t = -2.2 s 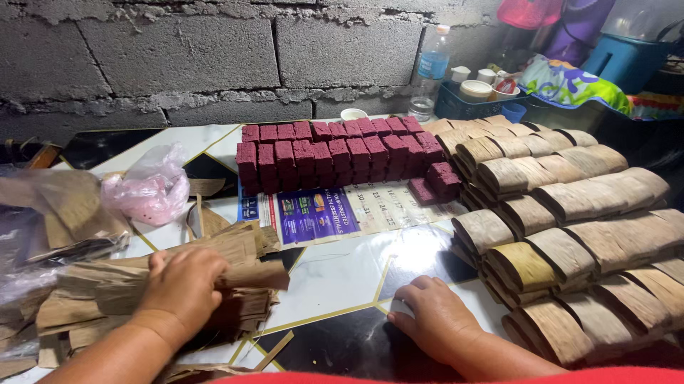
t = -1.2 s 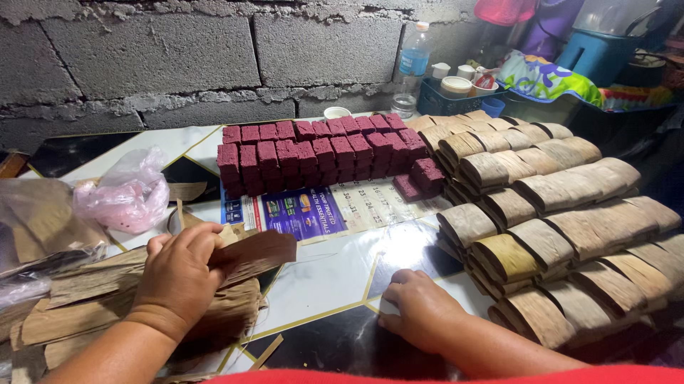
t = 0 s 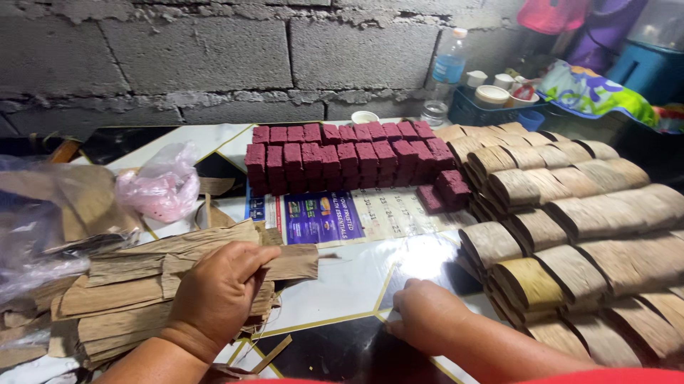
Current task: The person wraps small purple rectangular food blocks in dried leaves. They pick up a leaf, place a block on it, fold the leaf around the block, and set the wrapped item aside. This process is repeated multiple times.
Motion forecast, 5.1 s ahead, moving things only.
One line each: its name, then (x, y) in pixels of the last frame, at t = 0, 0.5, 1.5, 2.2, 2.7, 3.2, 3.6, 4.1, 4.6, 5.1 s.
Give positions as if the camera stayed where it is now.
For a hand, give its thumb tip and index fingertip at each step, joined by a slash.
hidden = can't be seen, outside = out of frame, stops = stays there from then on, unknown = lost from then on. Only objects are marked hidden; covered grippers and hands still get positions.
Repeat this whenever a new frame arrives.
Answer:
dried leaf strip with dark wrinkles: (262, 259) (301, 259) (321, 270) (322, 239) (330, 244) (314, 255) (303, 252) (306, 244) (320, 237) (282, 199)
purple food block: (453, 185) (453, 185) (453, 185) (453, 185) (453, 185) (453, 183) (448, 187) (374, 182) (304, 206) (290, 212)
left hand: (265, 272)/(276, 250) (292, 268)/(302, 248) (304, 265)/(306, 271) (316, 236)/(316, 237) (323, 228)/(326, 229) (301, 250)/(305, 250) (286, 247)/(295, 239) (286, 232)/(302, 228) (287, 210)/(321, 211) (265, 204)/(306, 203)
right hand: (391, 330)/(404, 318) (390, 342)/(401, 329) (349, 228)/(350, 232) (342, 223)/(337, 222) (343, 246)/(337, 237) (445, 188)/(465, 173) (448, 184)/(462, 169) (364, 184)/(372, 168) (304, 231)/(320, 178) (329, 264)/(318, 242)

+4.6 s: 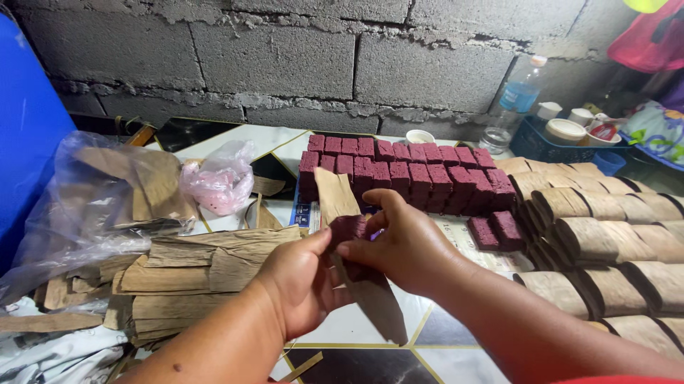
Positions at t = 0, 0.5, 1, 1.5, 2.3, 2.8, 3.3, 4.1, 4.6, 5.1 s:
dried leaf strip with dark wrinkles: (358, 261) (326, 218) (335, 235) (321, 293) (383, 311) (364, 310) stops
purple food block: (348, 233) (334, 239) (322, 230) hidden hidden hidden hidden hidden hidden hidden
broad dried leaf strip: (246, 270) (246, 270) (246, 270) (246, 270) (279, 268) (275, 267) (280, 266) (266, 257) (247, 250) (315, 260)
purple food block: (483, 233) (483, 233) (483, 233) (483, 233) (483, 233) (483, 233) (473, 225) (475, 233) (449, 254) (336, 228)
left hand: (327, 226)/(361, 232) (307, 217)/(347, 222) (335, 244)/(346, 223) (332, 263)/(343, 259) (280, 290)/(291, 271) (271, 291)/(277, 263) (268, 286)/(280, 268) (260, 282)/(244, 268) (236, 241)/(246, 245) (302, 244)/(321, 230)
right hand: (342, 251)/(365, 198) (365, 294)/(356, 271) (351, 224)/(374, 178) (334, 286)/(323, 271) (389, 298)/(381, 288) (364, 294)/(360, 282) (479, 244)/(466, 211) (486, 261)/(464, 216) (454, 282)/(442, 231) (343, 272)/(340, 189)

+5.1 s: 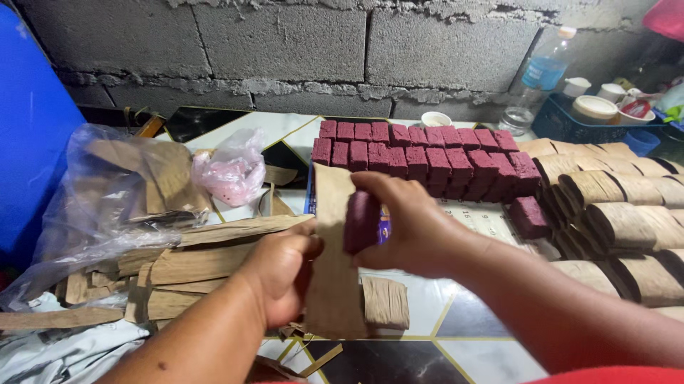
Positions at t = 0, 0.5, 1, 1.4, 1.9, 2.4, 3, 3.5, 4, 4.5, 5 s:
broad dried leaf strip: (333, 253) (332, 245) (327, 217) (347, 235) (356, 280) (427, 282) (415, 305) stops
purple food block: (361, 222) (323, 221) (326, 222) (340, 247) hidden hidden hidden hidden hidden hidden hidden
long pale dried leaf strip: (214, 262) (214, 262) (214, 262) (214, 262) (214, 262) (214, 262) (214, 262) (248, 250) (274, 226) (314, 246) (337, 277)
purple food block: (529, 217) (529, 217) (529, 217) (529, 217) (529, 217) (529, 217) (529, 217) (529, 217) (521, 212) (519, 212) (449, 247)
left hand: (319, 237)/(338, 221) (278, 183)/(329, 195) (307, 199)/(341, 203) (355, 252)/(355, 218) (356, 265)/(359, 234) (383, 321)/(393, 291) (369, 377)/(381, 321) (263, 270)/(265, 242) (262, 236)/(266, 216) (292, 215)/(313, 223) (313, 231)/(342, 241)
right hand: (364, 266)/(359, 178) (362, 327)/(337, 190) (354, 240)/(361, 219) (370, 205)/(369, 174) (368, 284)/(356, 270) (429, 275)/(423, 258) (405, 288)/(406, 279) (468, 231)/(475, 216) (512, 212)/(540, 202) (510, 214)/(539, 201) (444, 247)/(465, 218)

